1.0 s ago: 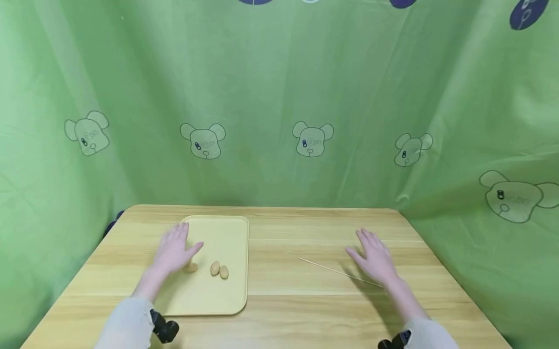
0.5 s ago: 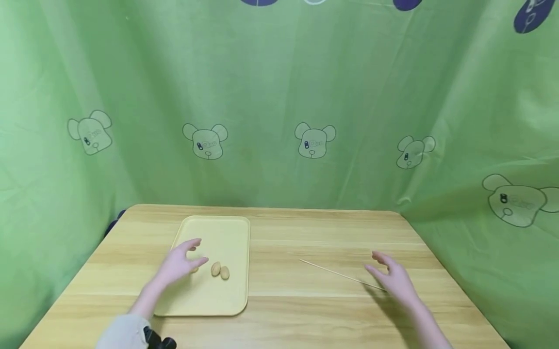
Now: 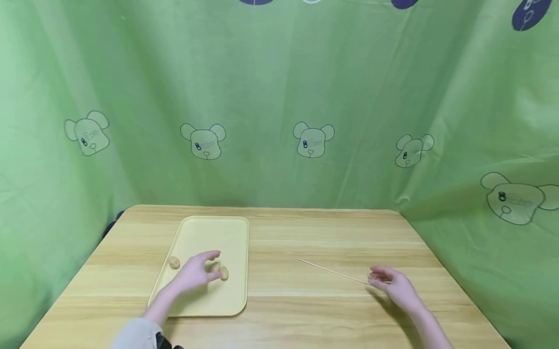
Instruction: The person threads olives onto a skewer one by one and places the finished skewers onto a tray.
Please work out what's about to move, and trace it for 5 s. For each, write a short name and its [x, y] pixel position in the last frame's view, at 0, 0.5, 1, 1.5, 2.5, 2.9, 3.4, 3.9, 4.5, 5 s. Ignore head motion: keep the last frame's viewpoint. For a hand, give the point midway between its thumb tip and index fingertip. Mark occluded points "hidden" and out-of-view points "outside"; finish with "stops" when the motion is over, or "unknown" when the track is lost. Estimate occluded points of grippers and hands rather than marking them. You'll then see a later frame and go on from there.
thin wooden skewer: [343, 274] [342, 276] [344, 276] [344, 276] [348, 272] [348, 271] [335, 271] [323, 273] [308, 276] [298, 280]
tan olive: [224, 273] [224, 274] [225, 274] [225, 272] [225, 266] [226, 262] [229, 265] [234, 268] [236, 267] [239, 268]
left hand: [236, 260] [241, 267] [242, 271] [242, 270] [244, 264] [245, 261] [249, 263] [255, 266] stops
right hand: [382, 272] [379, 279] [383, 279] [383, 279] [384, 280] [382, 279] [371, 279] [361, 282] [348, 285] [342, 289]

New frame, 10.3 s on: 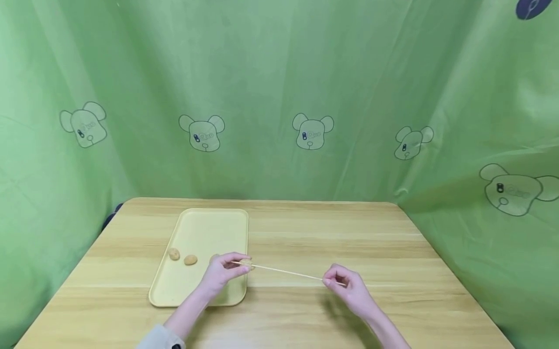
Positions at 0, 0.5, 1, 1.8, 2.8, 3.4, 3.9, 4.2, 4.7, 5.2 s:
thin wooden skewer: [289, 272] [285, 271] [284, 273] [280, 273] [275, 274] [273, 275] [273, 273] stops
right hand: [337, 280] [332, 279] [331, 279] [328, 279] [323, 279] [320, 280] [322, 278] [321, 277] stops

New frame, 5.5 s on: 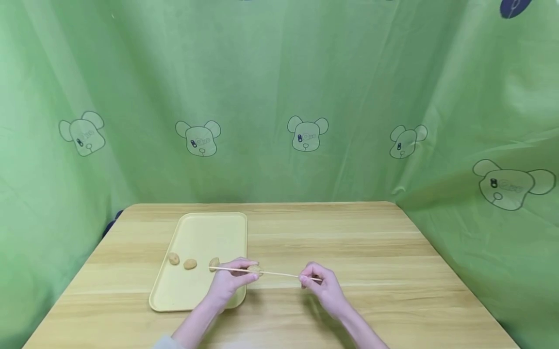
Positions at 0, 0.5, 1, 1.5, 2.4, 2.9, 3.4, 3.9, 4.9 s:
thin wooden skewer: [266, 273] [261, 274] [258, 273] [256, 274] [256, 276] [255, 275] [257, 278] [258, 276] [286, 263]
tan olive: [255, 269] [256, 271] [257, 271] [260, 272] [265, 275] [266, 274] [267, 277] [270, 277] [295, 267]
left hand: [272, 269] [273, 270] [274, 269] [277, 271] [282, 273] [283, 273] [284, 275] [287, 274] [253, 257]
right hand: [313, 277] [309, 277] [306, 277] [306, 278] [304, 279] [303, 278] [303, 281] [303, 280] [326, 273]

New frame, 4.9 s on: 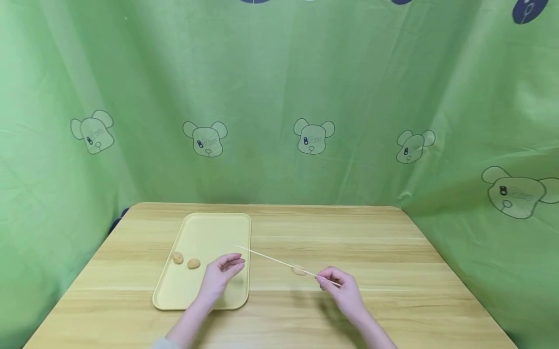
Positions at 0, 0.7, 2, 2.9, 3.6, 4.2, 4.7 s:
thin wooden skewer: [290, 266] [300, 269] [299, 271] [300, 276] [302, 278] [301, 283] [301, 283]
tan olive: [299, 269] [309, 274] [307, 274] [308, 280] [312, 284] stops
tan olive: [218, 265] [218, 265] [218, 263] [240, 263] stops
left hand: [256, 258] [231, 255] [234, 258] [254, 258] stops
right hand: [330, 276] [341, 281] [338, 282] [339, 285] [345, 288] stops

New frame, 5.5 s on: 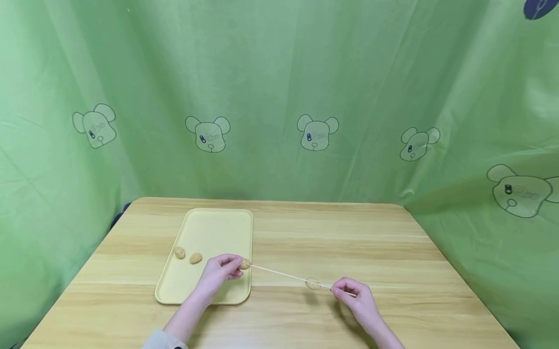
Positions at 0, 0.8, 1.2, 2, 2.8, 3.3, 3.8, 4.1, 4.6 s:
thin wooden skewer: [302, 279] [299, 280] [299, 280] [299, 280] [291, 277] [290, 278] [290, 278] [287, 278] [285, 278]
tan olive: [313, 284] [309, 284] [310, 283] [311, 285] [302, 282] [301, 282] stops
tan olive: [245, 264] [251, 269] [252, 271] [253, 268] [252, 267] [255, 268] [258, 268] stops
left hand: [258, 258] [263, 262] [264, 262] [267, 264] [264, 263] [268, 265] [270, 265] stops
right hand: [345, 288] [341, 287] [341, 287] [344, 289] [334, 286] [332, 287] [332, 286] stops

